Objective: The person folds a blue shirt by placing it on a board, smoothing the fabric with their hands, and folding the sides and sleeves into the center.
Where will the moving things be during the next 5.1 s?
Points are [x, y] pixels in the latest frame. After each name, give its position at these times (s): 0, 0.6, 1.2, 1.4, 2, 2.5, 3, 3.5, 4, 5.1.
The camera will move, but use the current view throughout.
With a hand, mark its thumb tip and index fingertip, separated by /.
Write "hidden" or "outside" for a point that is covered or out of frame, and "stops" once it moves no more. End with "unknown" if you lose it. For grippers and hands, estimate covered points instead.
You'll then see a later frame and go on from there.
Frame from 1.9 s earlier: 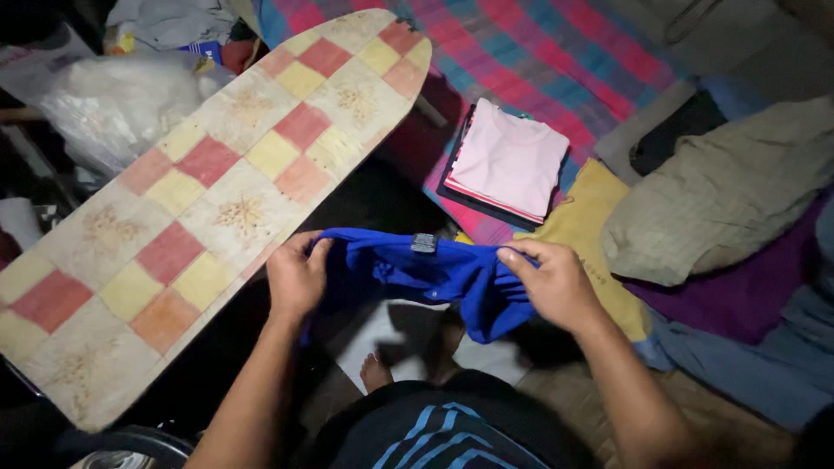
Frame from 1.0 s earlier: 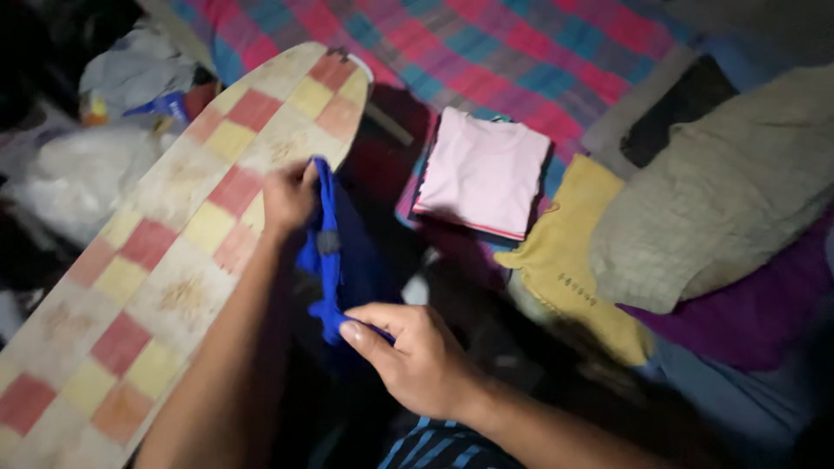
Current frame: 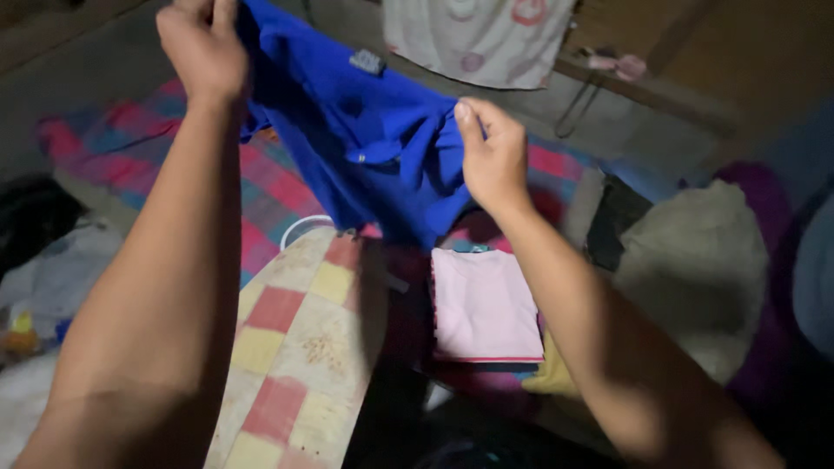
blue polo shirt: [365, 130] [326, 244] [290, 320] [278, 335] [261, 369] [241, 401] [234, 402] [211, 439] [232, 424] [237, 423]
left hand: outside/[220, 17] [192, 228]/[200, 231] [144, 333]/[154, 327] [122, 367]/[134, 360] [99, 432]/[112, 427] outside outside outside outside outside
right hand: [461, 110]/[461, 106] [369, 283]/[370, 273] [323, 396]/[323, 385] [293, 443]/[293, 426] outside outside outside outside outside outside

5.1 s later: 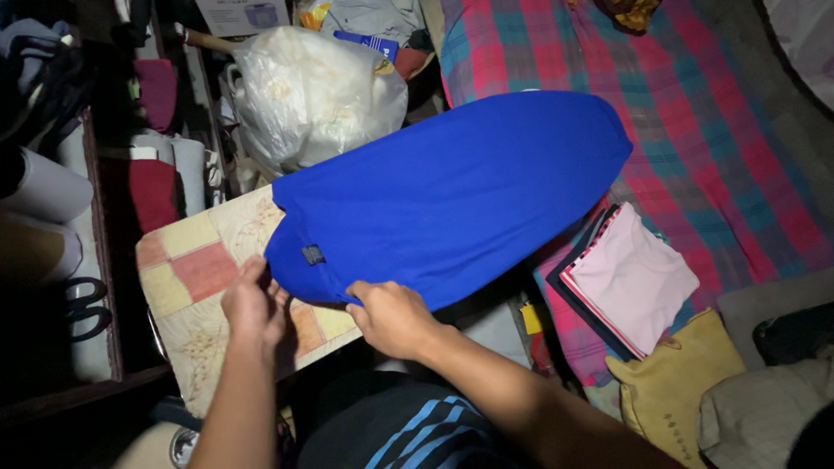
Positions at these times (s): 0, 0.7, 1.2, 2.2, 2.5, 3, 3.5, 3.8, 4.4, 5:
blue polo shirt: [443, 195] [445, 195] [415, 189] [397, 177] [395, 178] [383, 180] [389, 183] [389, 178] [393, 175] [403, 196]
left hand: [264, 259]/[264, 258] [363, 291]/[377, 293] [262, 250]/[292, 229] [264, 176]/[259, 170] [283, 192]/[280, 199] [274, 208]/[285, 207] [273, 215]/[265, 214] [300, 190]/[286, 157] [340, 230]/[347, 201] [326, 326]/[340, 328]
right hand: [349, 308]/[349, 295] [345, 312]/[344, 296] [328, 317]/[326, 301] [324, 297]/[323, 281] [322, 299]/[323, 284] [311, 302]/[314, 288] [311, 306]/[313, 289] [312, 311]/[316, 288] [317, 311]/[317, 288] [314, 312]/[312, 307]

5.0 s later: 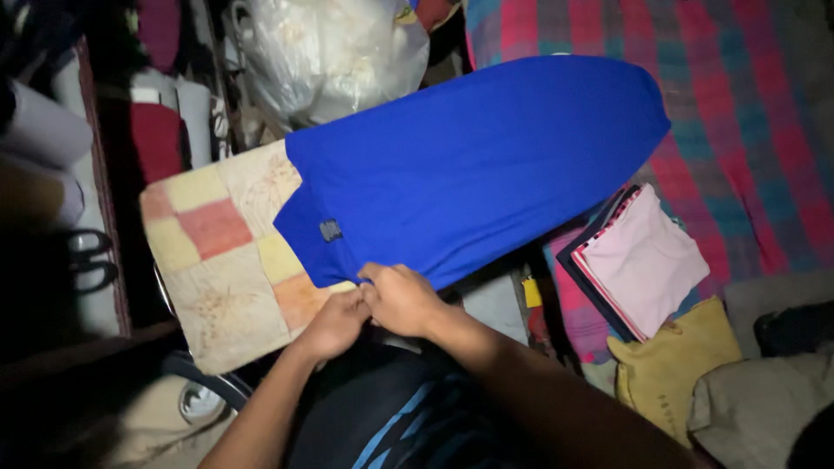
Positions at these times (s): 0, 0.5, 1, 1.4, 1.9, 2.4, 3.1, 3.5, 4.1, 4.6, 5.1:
blue polo shirt: [463, 169] [461, 166] [449, 163] [452, 160] [455, 153] [449, 158] [430, 166] [427, 174] [438, 178] [453, 176] [453, 176]
left hand: [372, 300]/[384, 301] [369, 253]/[397, 263] [344, 227]/[373, 224] [279, 213]/[316, 193] [290, 164]/[267, 166] [289, 144]/[277, 155] [247, 144]/[235, 152] [236, 151]/[219, 155] [255, 178]/[253, 143] [371, 200]/[377, 173] [424, 270]/[420, 232]
right hand: [367, 287]/[362, 280] [371, 287]/[363, 270] [366, 287]/[354, 269] [353, 289]/[349, 277] [347, 296]/[347, 278] [347, 293]/[357, 288] [303, 306]/[309, 299] [292, 317]/[295, 305] [358, 258]/[349, 247] [484, 224]/[477, 194] [615, 168]/[623, 139]

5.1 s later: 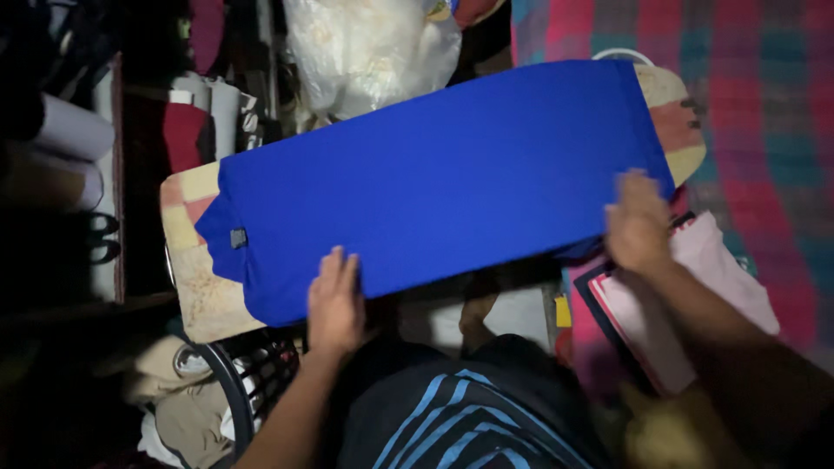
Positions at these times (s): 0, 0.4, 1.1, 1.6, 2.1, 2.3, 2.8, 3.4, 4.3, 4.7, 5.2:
blue polo shirt: [437, 185] [437, 185] [437, 185] [437, 185] [437, 185] [429, 203] [423, 219] [417, 221] [414, 216] [406, 217] [403, 221]
left hand: [355, 293]/[356, 255] [364, 297]/[353, 262] [310, 319]/[292, 303] [307, 329]/[289, 312] [283, 336]/[264, 337] [280, 334]/[256, 338] [270, 345]/[272, 343] [257, 348]/[265, 345] [212, 291]/[225, 320] [216, 293]/[222, 292] [215, 293]/[210, 295]
right hand: [610, 207]/[626, 173] [562, 205]/[571, 169] [627, 188]/[640, 158] [627, 225]/[633, 190] [647, 227]/[691, 200] [645, 226]/[657, 204] [645, 237]/[643, 248] [644, 253]/[643, 265] [579, 259]/[598, 240] [443, 280]/[447, 266] [432, 289]/[430, 249]

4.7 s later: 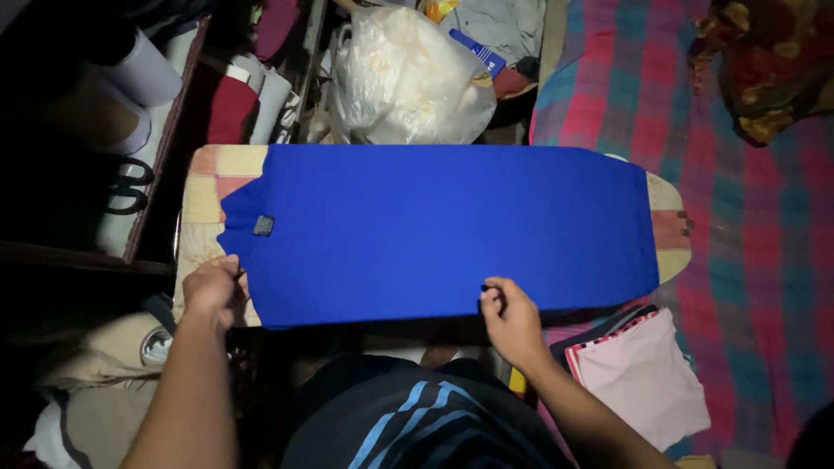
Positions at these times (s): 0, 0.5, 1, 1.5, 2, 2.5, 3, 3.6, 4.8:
blue polo shirt: [446, 232] [444, 234] [451, 234] [451, 234] [451, 234] [451, 234] [444, 239] [442, 245] [440, 250]
left hand: [235, 256]/[241, 256] [233, 255]/[226, 256] [256, 261]/[250, 239] [279, 283]/[275, 259] [258, 325]/[249, 293] [281, 275]/[281, 250] [269, 178]/[265, 167] [273, 172]/[263, 179] [297, 184]/[306, 154]
right hand: [485, 294]/[489, 282] [466, 302]/[473, 264] [466, 303]/[473, 264] [470, 304]/[476, 265] [472, 300]/[479, 260] [478, 302]/[479, 260] [477, 302]/[482, 265] [471, 303]/[484, 268] [462, 304]/[480, 270]

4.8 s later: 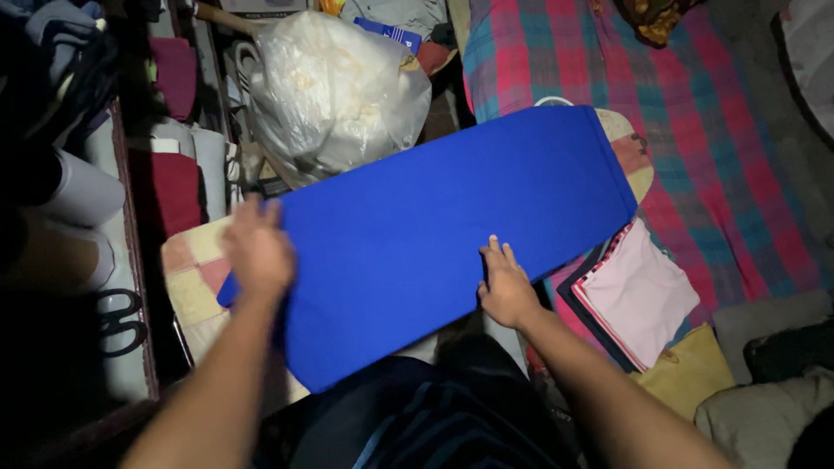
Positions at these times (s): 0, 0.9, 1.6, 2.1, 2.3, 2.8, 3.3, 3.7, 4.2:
left hand: [280, 236]/[276, 203] [485, 259]/[482, 220] [484, 251]/[477, 218] [480, 252]/[474, 216] [479, 249]/[474, 215] [464, 233]/[464, 221] [287, 183]/[287, 169] [165, 186]/[171, 175] [136, 200]/[144, 194]
right hand: [482, 285]/[486, 246] [561, 216]/[556, 185] [541, 178]/[533, 150] [567, 134]/[568, 109] [532, 141]/[526, 114] [578, 126]/[586, 96] [631, 260]/[620, 252] [672, 411]/[654, 395] [453, 355]/[397, 331]

